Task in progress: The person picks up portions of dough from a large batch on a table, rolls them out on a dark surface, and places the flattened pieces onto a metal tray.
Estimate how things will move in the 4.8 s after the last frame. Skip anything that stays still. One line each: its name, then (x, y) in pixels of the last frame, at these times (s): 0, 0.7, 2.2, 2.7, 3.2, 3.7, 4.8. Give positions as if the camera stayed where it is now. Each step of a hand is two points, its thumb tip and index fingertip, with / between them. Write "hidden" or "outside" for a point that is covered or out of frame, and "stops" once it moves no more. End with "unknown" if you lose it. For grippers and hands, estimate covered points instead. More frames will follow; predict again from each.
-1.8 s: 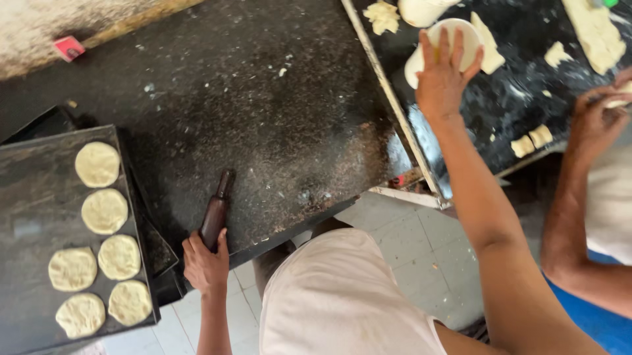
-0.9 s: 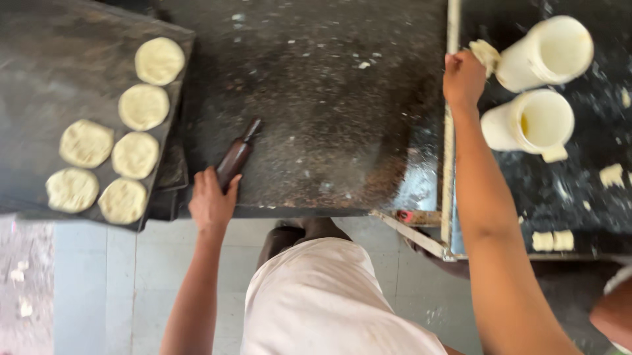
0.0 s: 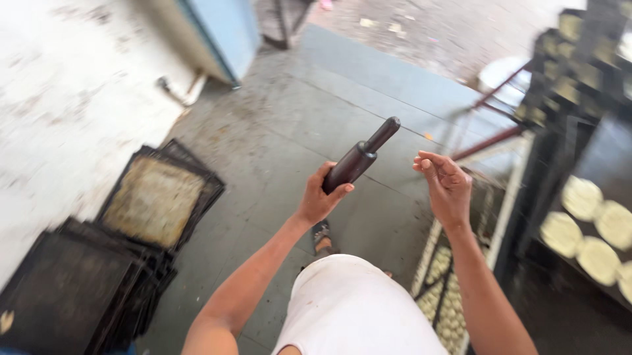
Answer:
dark wooden rolling pin: (349, 168) (254, 179) (236, 179) (226, 163) (337, 123) (542, 123) outside
square metal dough tray: hidden (215, 15) (252, 105) (280, 108) (420, 142) (582, 207) outside
large batch of dough balls: hidden (212, 11) (252, 105) (280, 108) (422, 143) (582, 211) outside
left hand: (353, 185)/(343, 174) (270, 205)/(262, 197) (247, 173)/(244, 181) (239, 160)/(230, 165) (346, 133)/(340, 135) (532, 141)/(531, 132) outside
right hand: (424, 158)/(421, 151) (364, 173)/(360, 169) (299, 74)/(308, 86) (333, 86)/(346, 102) (476, 198)/(466, 220) (516, 308)/(485, 306) outside

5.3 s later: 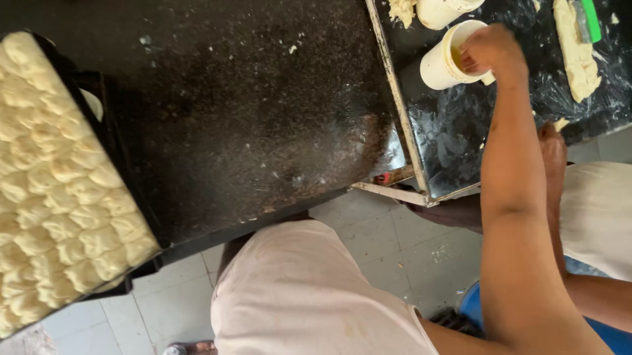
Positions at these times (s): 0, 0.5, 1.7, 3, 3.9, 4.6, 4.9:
dark wooden rolling pin: outside outside outside outside (202, 179) (161, 214) (192, 147)
square metal dough tray: (59, 187) (59, 187) (59, 187) (29, 171) (290, 90) (246, 41) (240, 33)
large batch of dough balls: (54, 192) (54, 192) (54, 192) outside (239, 103) hidden hidden
right hand: (503, 35)/(504, 42) (510, 29)/(511, 41) outside (132, 108)/(163, 135) (289, 11)/outside (275, 143)/(284, 131) (341, 78)/(365, 61)

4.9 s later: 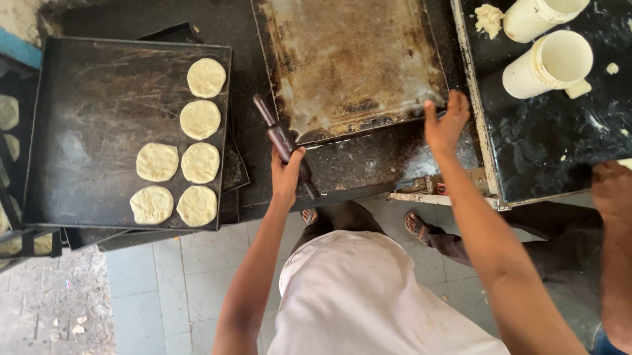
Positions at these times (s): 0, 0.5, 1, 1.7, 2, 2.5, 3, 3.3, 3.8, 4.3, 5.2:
dark wooden rolling pin: (285, 146) (292, 141) (288, 133) (277, 106) (281, 110) (265, 106) (206, 228) (218, 315) outside outside outside
square metal dough tray: (351, 57) (354, 60) (364, 56) (365, 39) (366, 28) (367, 19) (280, 91) (226, 154) (173, 338) outside outside
left hand: (301, 152)/(288, 144) (308, 145)/(295, 135) (306, 138)/(293, 140) (288, 105)/(290, 114) (295, 108)/(282, 119) (287, 114)/(274, 116) (229, 225)/(233, 223) (234, 305)/(233, 299) outside outside outside
right hand: (423, 105)/(445, 92) (446, 104)/(451, 108) (465, 102)/(463, 110) (442, 28)/(448, 48) (445, 30)/(449, 47) (462, 22)/(457, 29) (374, 72)/(372, 75) (306, 102)/(309, 105) (189, 215)/(183, 193) outside outside

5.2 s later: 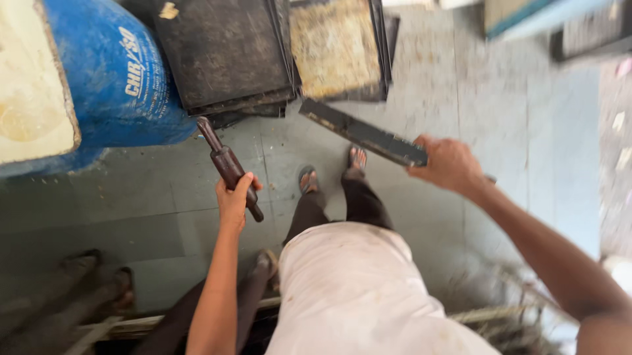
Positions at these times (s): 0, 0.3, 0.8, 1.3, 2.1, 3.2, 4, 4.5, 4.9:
dark wooden rolling pin: (230, 170) (225, 185) (219, 138) (256, 123) (532, 87) (582, 157) (588, 151) stops
square metal dough tray: (380, 140) (348, 96) (194, 31) outside hidden hidden hidden hidden hidden
left hand: (250, 175)/(248, 176) (246, 177)/(244, 178) (238, 114)/(242, 111) (291, 109)/(290, 103) (600, 104)/(606, 86) outside outside outside (562, 222)/(570, 248)
right hand: (408, 168)/(417, 147) (385, 138)/(393, 114) (254, 54)/(248, 29) (318, 18)/(316, 4) outside outside outside outside (545, 240)/(564, 261)

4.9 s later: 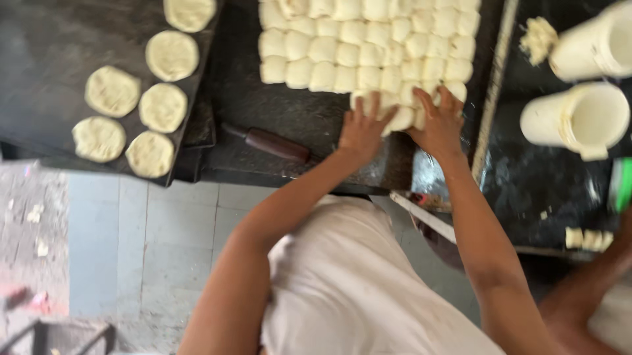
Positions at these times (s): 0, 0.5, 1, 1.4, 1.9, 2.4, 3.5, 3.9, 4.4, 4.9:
dark wooden rolling pin: (276, 145) (276, 145) (257, 143) (261, 111) (262, 106) (256, 111) (269, 123) (293, 131) (319, 125) (280, 122)
dough portion: hidden hidden (366, 65) (306, 129) (295, 123) (298, 130) (320, 126) (112, 41) (59, 25) (59, 25)
dough portion: (274, 70) (274, 70) (274, 70) (274, 70) (274, 70) (274, 70) (274, 70) (274, 70) (274, 70) (301, 66)
clump of dough balls: (407, 110) (412, 0) outside stops
left hand: (378, 139)/(395, 104) (385, 27)/outside (259, 162)/(250, 118) (249, 133)/(225, 115) (247, 127)/(222, 110) (248, 132)/(225, 111) (274, 140)/(252, 122) (271, 143)/(255, 122) (276, 143)/(269, 124) (264, 138)/(242, 120)
right hand: (411, 130)/(416, 95) (422, 22)/outside (371, 76)/(366, 54) (312, 148)/(321, 121) (302, 132)/(301, 103) (286, 161)/(292, 121) (322, 118)/(331, 107) (149, 43)/(156, 53) (165, 57)/(159, 35) (318, 85)/(306, 67)

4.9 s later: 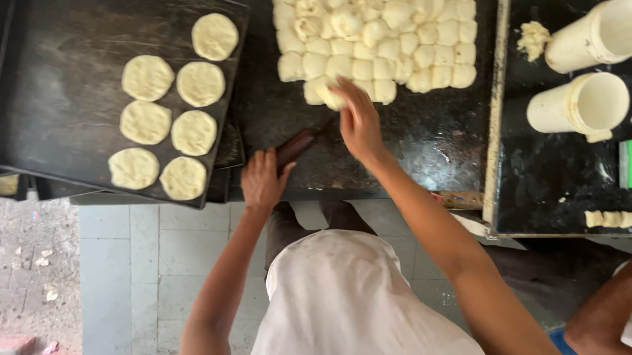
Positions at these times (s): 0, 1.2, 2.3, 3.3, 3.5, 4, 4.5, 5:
dark wooden rolling pin: (291, 149) (315, 135) (258, 153) (263, 147) (262, 147) (271, 149) (300, 158) (249, 167)
dough portion: (331, 94) (332, 130) (148, 65) (115, 57) (115, 57) (115, 57) (115, 57) hidden
dough portion: (312, 93) (312, 93) (312, 93) (328, 143) (325, 126) (321, 147) (314, 177) (305, 158)
left hand: (293, 163)/(271, 149) (314, 151)/(291, 136) (264, 169)/(245, 153) (268, 166)/(243, 158) (270, 164)/(244, 157) (277, 167)/(252, 161) (299, 162)/(277, 151) (262, 181)/(239, 177)
right hand: (343, 109)/(332, 94) (341, 109)/(338, 105) (170, 58)/(176, 68) (334, 162)/(334, 134) (331, 139)/(321, 122) (307, 192)/(309, 149) (313, 124)/(311, 120) (310, 154)/(310, 141)

